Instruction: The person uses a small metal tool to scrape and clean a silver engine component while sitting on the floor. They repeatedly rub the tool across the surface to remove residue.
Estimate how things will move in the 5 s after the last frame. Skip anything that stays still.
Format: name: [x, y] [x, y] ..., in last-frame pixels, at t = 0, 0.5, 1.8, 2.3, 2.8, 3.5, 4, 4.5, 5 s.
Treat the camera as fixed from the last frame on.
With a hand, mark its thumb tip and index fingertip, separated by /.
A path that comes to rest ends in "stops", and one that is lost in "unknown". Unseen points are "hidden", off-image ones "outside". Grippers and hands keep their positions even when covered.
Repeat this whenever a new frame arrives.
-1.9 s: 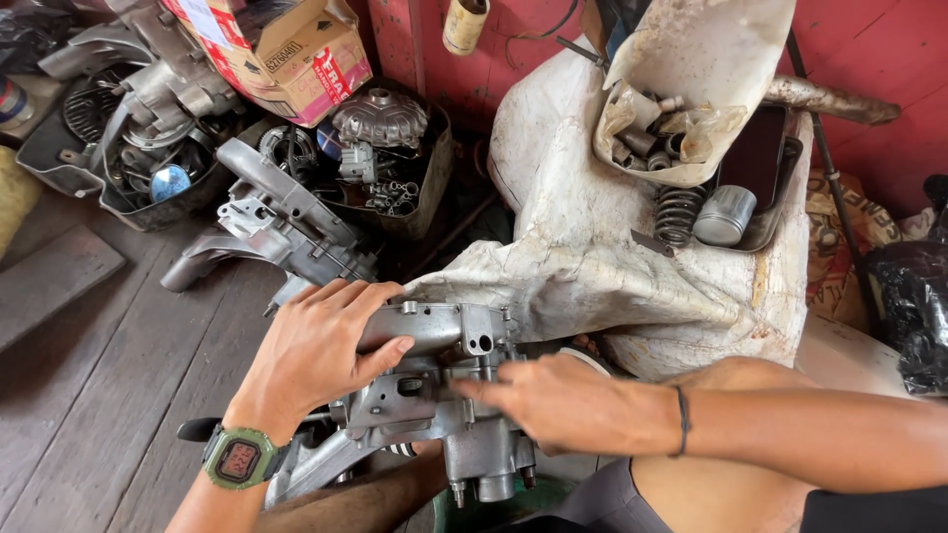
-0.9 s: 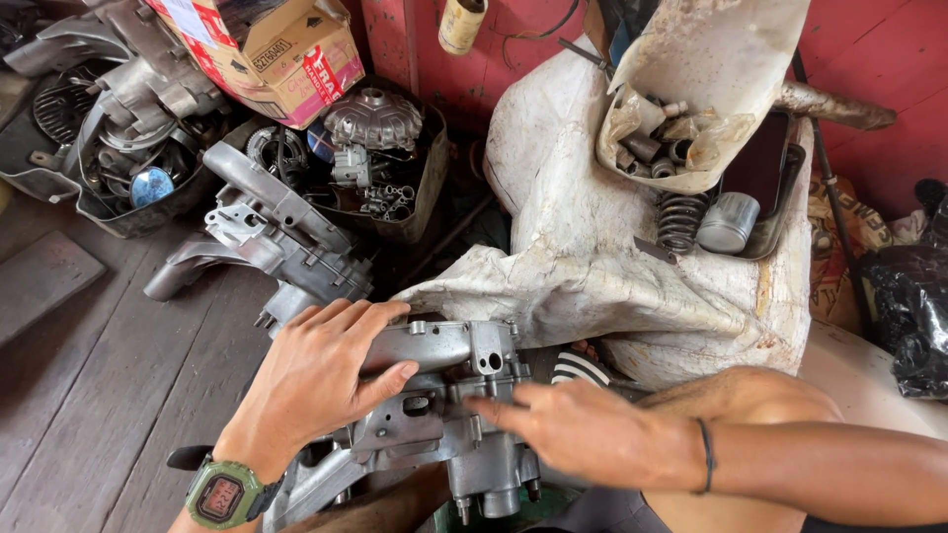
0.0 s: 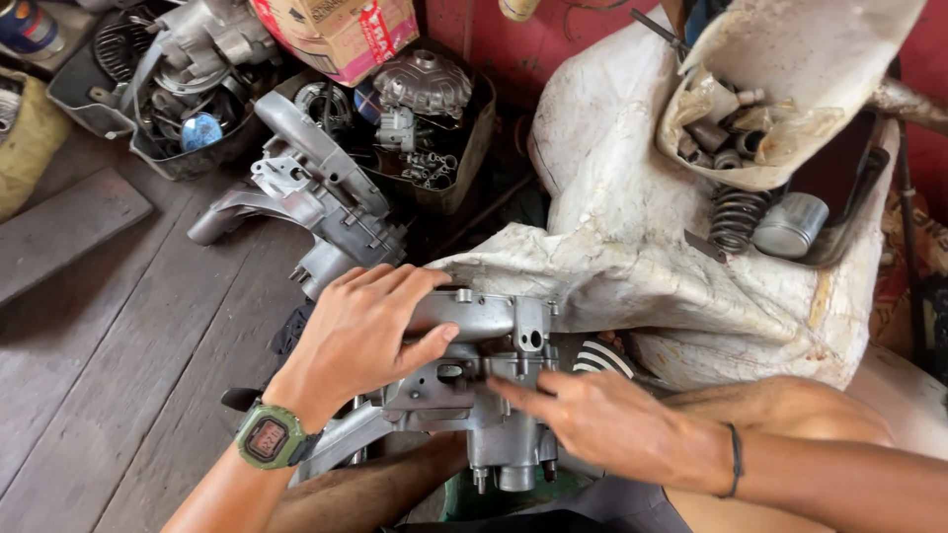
small metal scraping tool: [483, 382] [480, 397] [486, 383] [482, 394] [485, 401] [488, 389] [489, 375] [480, 401] [470, 402]
left hand: [456, 326]/[444, 279] [460, 330]/[445, 283] [441, 327]/[433, 287] stops
right hand: [568, 413]/[492, 379] [568, 422]/[487, 392] [571, 409]/[491, 379] [563, 416]/[484, 392] [550, 437]/[495, 398] [567, 415]/[492, 386] [550, 402]/[498, 371] [545, 443]/[486, 398] [553, 434]/[475, 401]

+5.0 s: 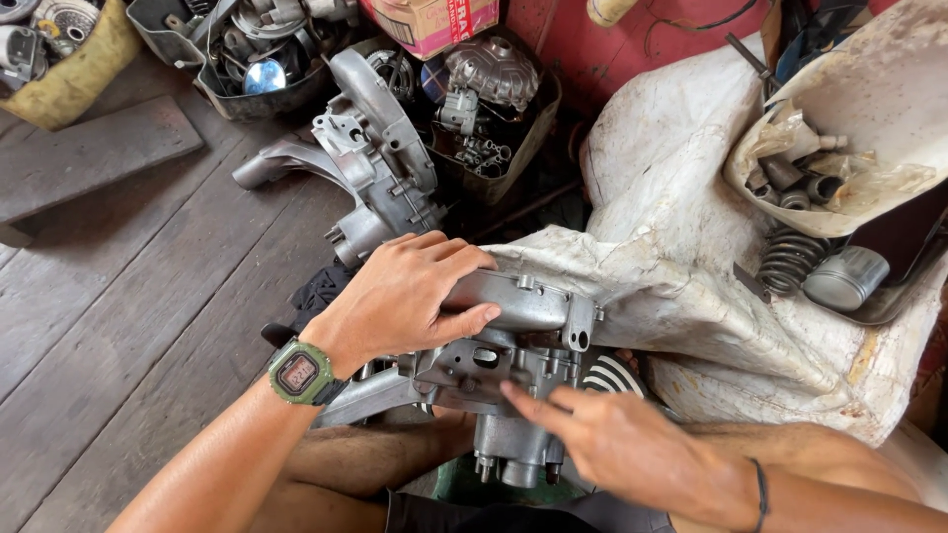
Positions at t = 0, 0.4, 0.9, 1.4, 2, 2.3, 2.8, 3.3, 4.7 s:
silver engine crankcase: [507, 358] [505, 360] [486, 356] [485, 355] [490, 358] [499, 356] [506, 356] [508, 355] [500, 356]
small metal scraping tool: [501, 385] [495, 389] [503, 368] [509, 361] [504, 358] [494, 355] [496, 361] [485, 366] [474, 364]
right hand: [578, 431]/[507, 385] [574, 443]/[500, 391] [581, 413]/[521, 379] [562, 409]/[507, 362] [564, 418]/[503, 361] [571, 418]/[498, 358] [564, 417]/[501, 361] [543, 428]/[489, 368] [557, 421]/[482, 366]

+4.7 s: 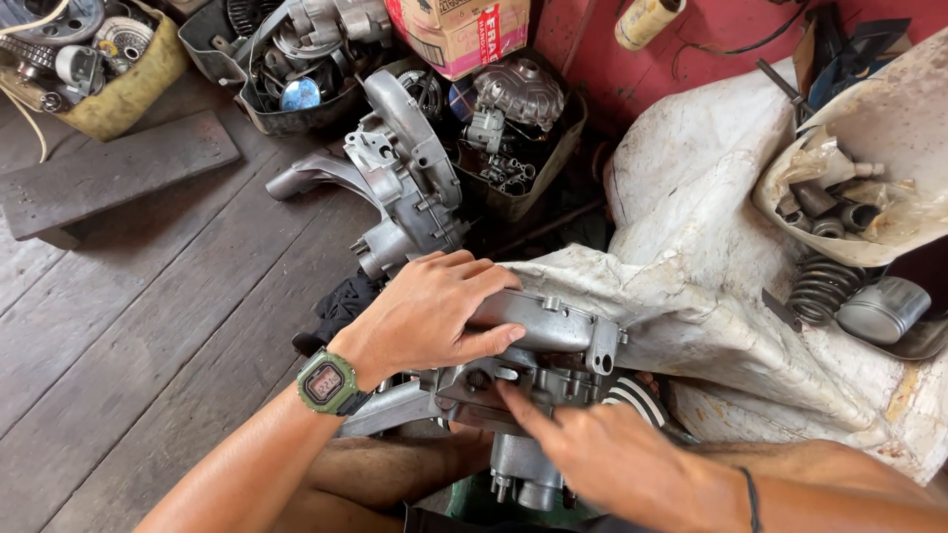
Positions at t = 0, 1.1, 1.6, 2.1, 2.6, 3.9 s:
small metal scraping tool: [496, 382] [498, 383] [499, 369] [504, 357] [494, 382] [494, 383]
right hand: [578, 444]/[504, 385] [568, 450]/[504, 386] [567, 421]/[511, 365] [575, 411]/[512, 354] [554, 438]/[500, 381] [559, 449]/[503, 385]

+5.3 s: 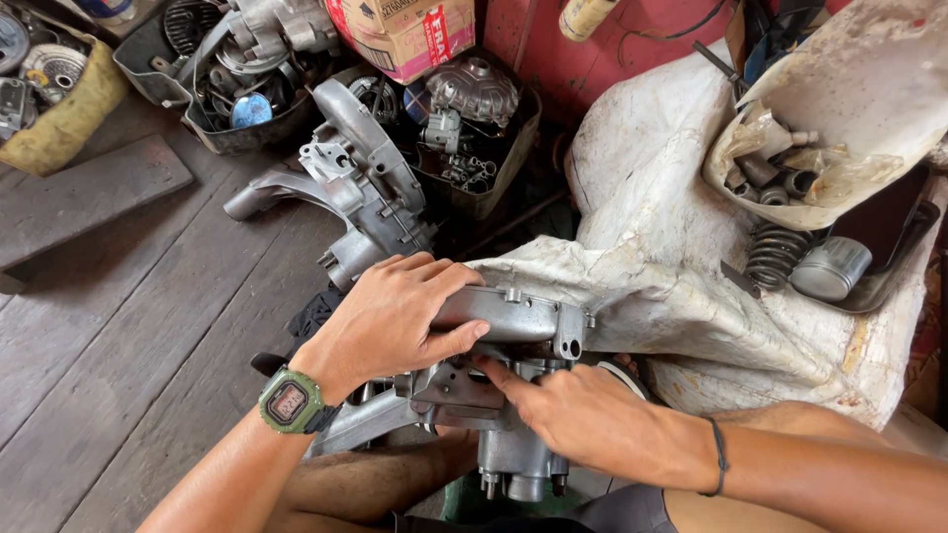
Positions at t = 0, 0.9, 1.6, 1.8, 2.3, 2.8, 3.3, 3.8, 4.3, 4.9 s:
small metal scraping tool: [474, 358] [480, 363] [472, 373] [476, 362] [467, 377] [473, 379] [471, 368] [468, 376] [465, 380] [470, 368]
right hand: [527, 404]/[485, 359] [535, 408]/[489, 361] [550, 418]/[481, 367] [533, 407]/[484, 356] [534, 422]/[472, 371] [523, 416]/[476, 375] [525, 409]/[479, 366] [521, 418]/[474, 369] [520, 430]/[470, 379] [532, 410]/[479, 364]

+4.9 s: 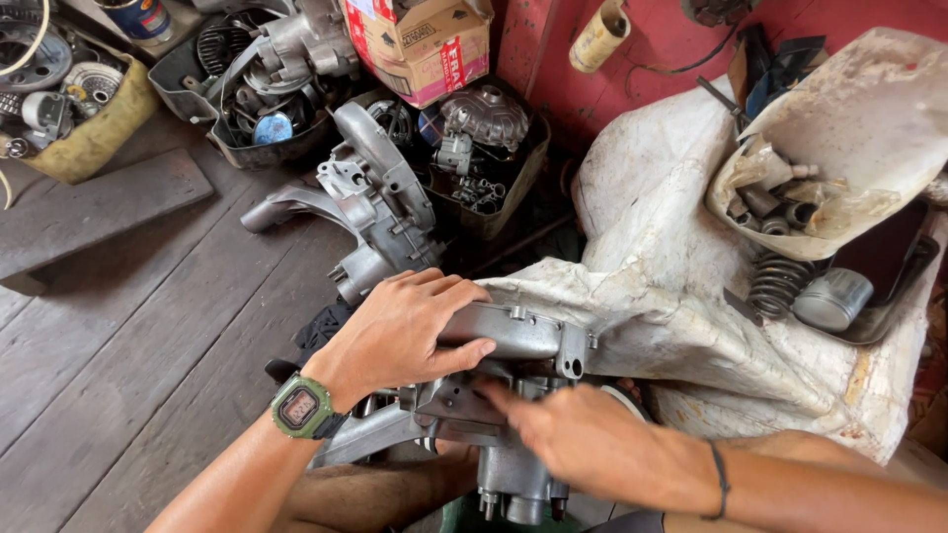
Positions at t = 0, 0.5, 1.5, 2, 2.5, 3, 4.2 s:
right hand: [534, 426]/[483, 379] [524, 444]/[474, 391] [531, 420]/[489, 374] [527, 430]/[480, 383] [526, 438]/[476, 388] [526, 419]/[484, 373] [528, 439]/[476, 389]

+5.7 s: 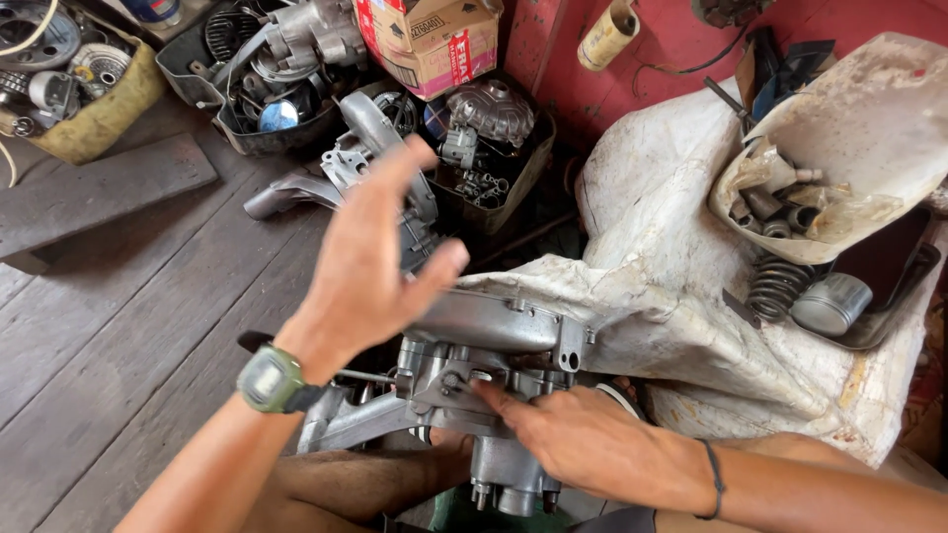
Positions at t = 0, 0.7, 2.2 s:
left hand: [459, 243]/[428, 153] [544, 255]/[517, 97] [501, 339]/[491, 282]
right hand: [536, 427]/[478, 378] [531, 447]/[482, 397] [540, 415]/[491, 373]

